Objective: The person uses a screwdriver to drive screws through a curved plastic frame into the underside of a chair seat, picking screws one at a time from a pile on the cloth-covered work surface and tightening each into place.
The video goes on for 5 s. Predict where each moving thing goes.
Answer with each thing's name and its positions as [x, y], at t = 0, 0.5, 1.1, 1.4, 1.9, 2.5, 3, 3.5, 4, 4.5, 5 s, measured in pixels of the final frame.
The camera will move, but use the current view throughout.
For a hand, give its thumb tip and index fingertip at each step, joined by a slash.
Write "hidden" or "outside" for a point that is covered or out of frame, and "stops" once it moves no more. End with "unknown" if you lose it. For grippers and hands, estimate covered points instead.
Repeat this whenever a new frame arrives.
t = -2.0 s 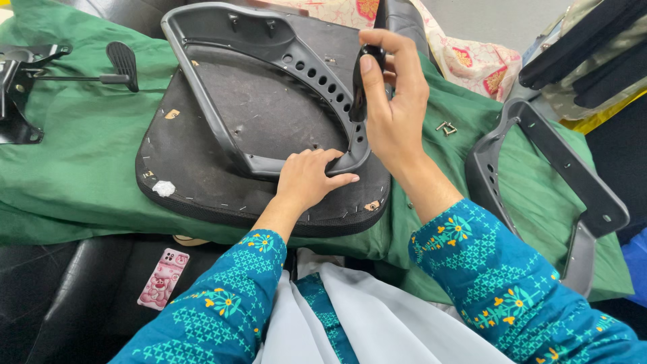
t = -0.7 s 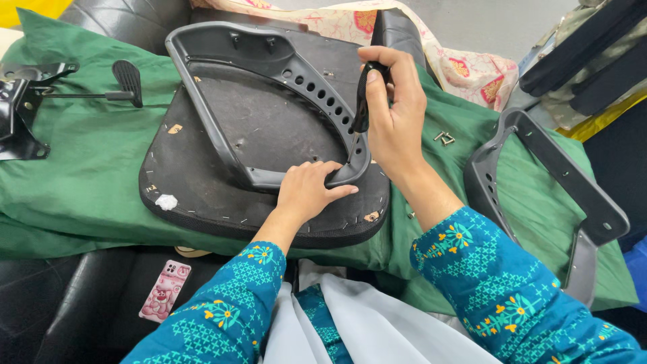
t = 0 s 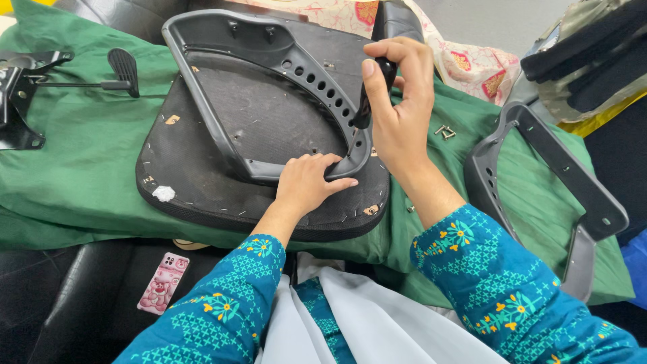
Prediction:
right hand: [368, 66]/[370, 60] [369, 65]/[368, 49] [378, 64]/[371, 53] [367, 67]/[366, 57] [355, 74]/[366, 61] [350, 83]/[360, 70] [370, 72]/[370, 51] [358, 75]/[365, 64] [361, 76]/[369, 63] [385, 75]/[380, 58] [365, 68]/[368, 60]

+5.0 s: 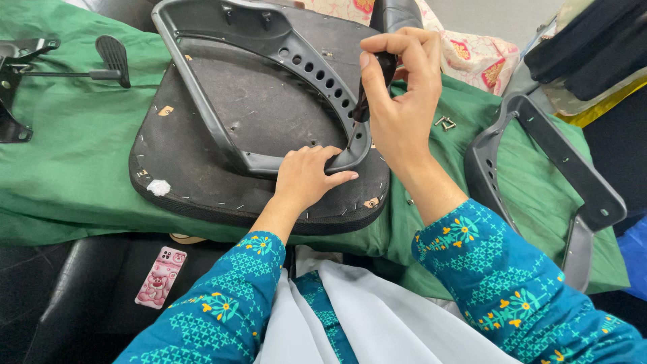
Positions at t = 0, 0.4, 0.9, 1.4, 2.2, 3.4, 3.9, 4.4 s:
right hand: [366, 56]/[369, 47] [379, 61]/[382, 43] [387, 58]/[384, 41] [365, 59]/[374, 49] [378, 54]/[372, 45] [372, 54]/[371, 50] [363, 61]/[374, 52] [366, 69]/[377, 56]

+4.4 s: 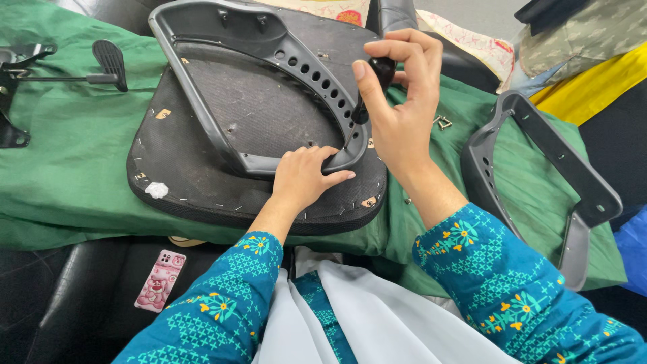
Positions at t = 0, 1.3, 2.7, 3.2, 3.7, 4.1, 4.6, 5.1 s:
right hand: [362, 71]/[373, 58] [378, 63]/[370, 47] [361, 63]/[368, 55] [360, 61]/[373, 58] [363, 75]/[371, 61] [378, 65]/[377, 42] [373, 59]/[374, 49] [362, 68]/[371, 58]

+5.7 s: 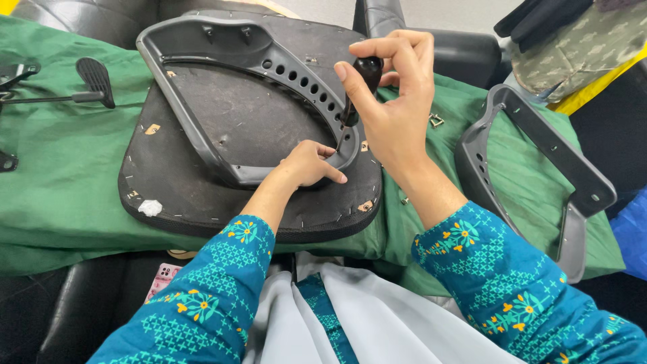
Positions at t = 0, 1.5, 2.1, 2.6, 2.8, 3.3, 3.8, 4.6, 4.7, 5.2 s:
black-handled screwdriver: [355, 102] [345, 84] [354, 86] [399, 82] [400, 98] [369, 123] [332, 133] [335, 138] stops
right hand: [343, 66]/[356, 54] [331, 68]/[337, 41] [341, 94]/[357, 39] [393, 75]/[444, 34] [438, 83]/[459, 91] [374, 121]/[365, 116] [336, 149]/[345, 136] [340, 152]/[346, 141] stops

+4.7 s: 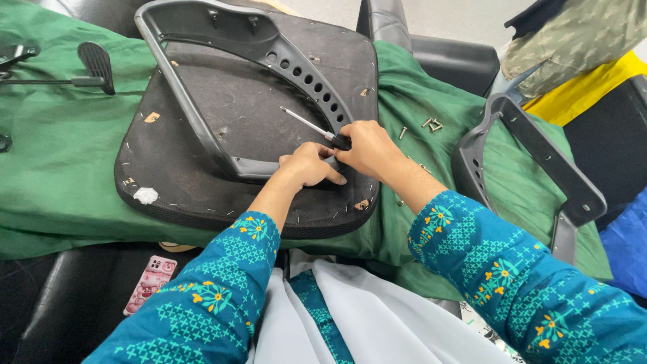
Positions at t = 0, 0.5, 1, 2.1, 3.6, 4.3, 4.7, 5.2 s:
black-handled screwdriver: [335, 140] [335, 140] [333, 142] [331, 144] [330, 141] [332, 139] [335, 137] [367, 131]
right hand: [339, 153]/[345, 142] [339, 153]/[343, 141] [339, 155]/[344, 144] [337, 158]/[342, 146] [334, 156]/[341, 141] [338, 152]/[349, 145] [339, 151]/[348, 145] [352, 137]/[351, 141]

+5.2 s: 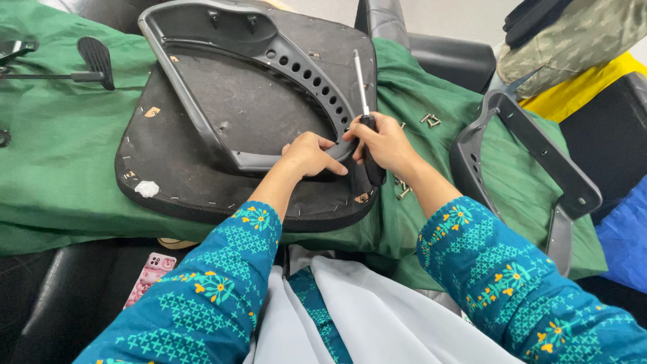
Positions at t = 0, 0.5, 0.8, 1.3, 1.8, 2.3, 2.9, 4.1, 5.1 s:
black-handled screwdriver: [367, 121] [412, 148] [415, 167] [413, 166] [395, 116] [339, 94] [317, 101] [297, 95] [289, 97]
left hand: [343, 174]/[332, 152] [341, 160]/[327, 135] [340, 158]/[323, 135] [338, 156]/[322, 134] [311, 153]/[279, 105] [273, 143]/[271, 118] [288, 152]/[291, 143] [304, 155]/[296, 155] [295, 160]/[291, 159]
right hand: [352, 127]/[351, 132] [401, 147]/[399, 152] [404, 166]/[403, 174] [402, 164]/[402, 171] [387, 133]/[391, 111] [339, 88]/[360, 59] [306, 90]/[325, 54] [280, 74]/[288, 42] [267, 85]/[283, 52]

